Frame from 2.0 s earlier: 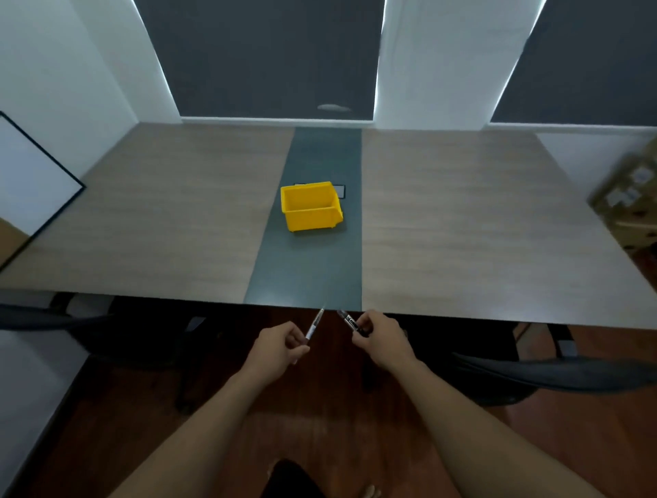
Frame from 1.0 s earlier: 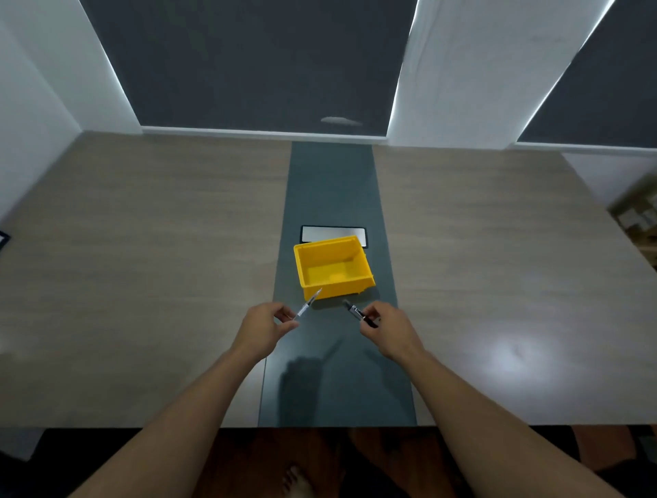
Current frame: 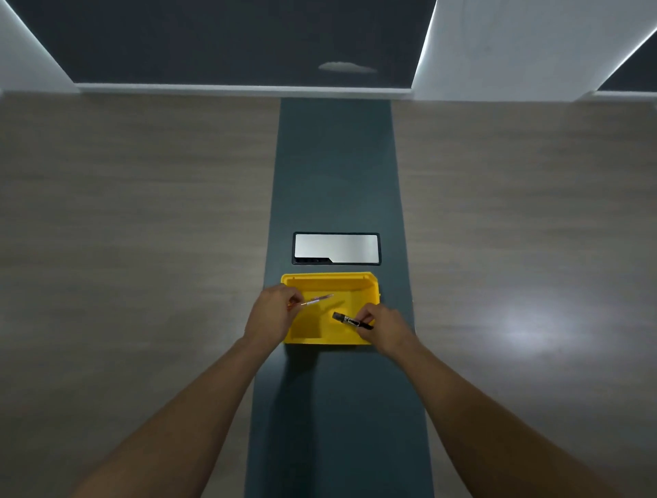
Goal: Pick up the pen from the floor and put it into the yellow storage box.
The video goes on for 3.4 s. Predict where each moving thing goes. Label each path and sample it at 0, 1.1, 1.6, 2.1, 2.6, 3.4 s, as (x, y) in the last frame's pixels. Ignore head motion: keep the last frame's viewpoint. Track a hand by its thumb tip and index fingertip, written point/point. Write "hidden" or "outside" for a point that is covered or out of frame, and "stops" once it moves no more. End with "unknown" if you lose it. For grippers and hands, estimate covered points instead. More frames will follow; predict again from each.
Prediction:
left hand: (303, 304)/(301, 304) (323, 364)/(322, 345) (360, 497)/(360, 464) outside outside unknown
right hand: (359, 330)/(359, 323) (361, 362)/(366, 347) outside/(417, 485) outside outside unknown

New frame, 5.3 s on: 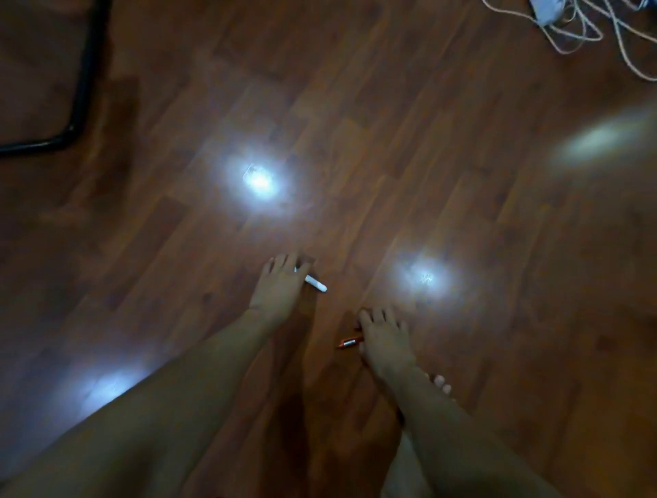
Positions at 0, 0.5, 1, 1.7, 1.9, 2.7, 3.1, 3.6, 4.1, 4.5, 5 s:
red pen: (352, 342) (374, 434) hidden hidden hidden hidden hidden hidden hidden hidden hidden

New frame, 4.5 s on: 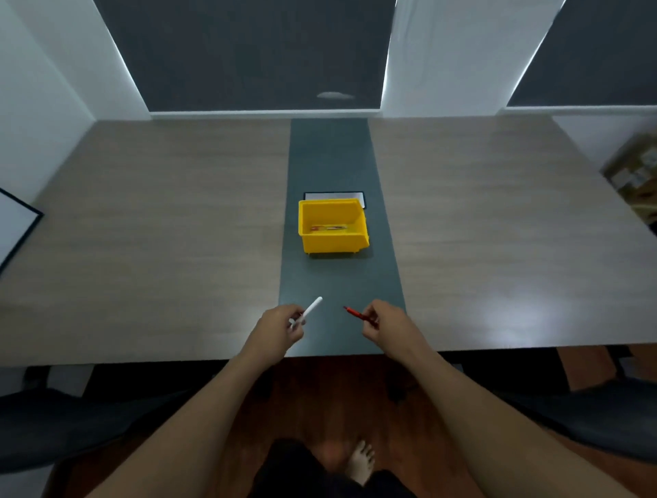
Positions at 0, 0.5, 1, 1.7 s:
white pen: (307, 311) (306, 240) (321, 214) (328, 221)
red pen: (359, 315) (350, 248) (339, 221) (332, 224)
left hand: (298, 327)/(305, 320) (297, 248)/(302, 243) (311, 217)/(316, 211) (326, 217)/(331, 210)
right hand: (365, 325)/(367, 320) (353, 256)/(353, 252) (344, 225)/(342, 222) (336, 221)/(335, 219)

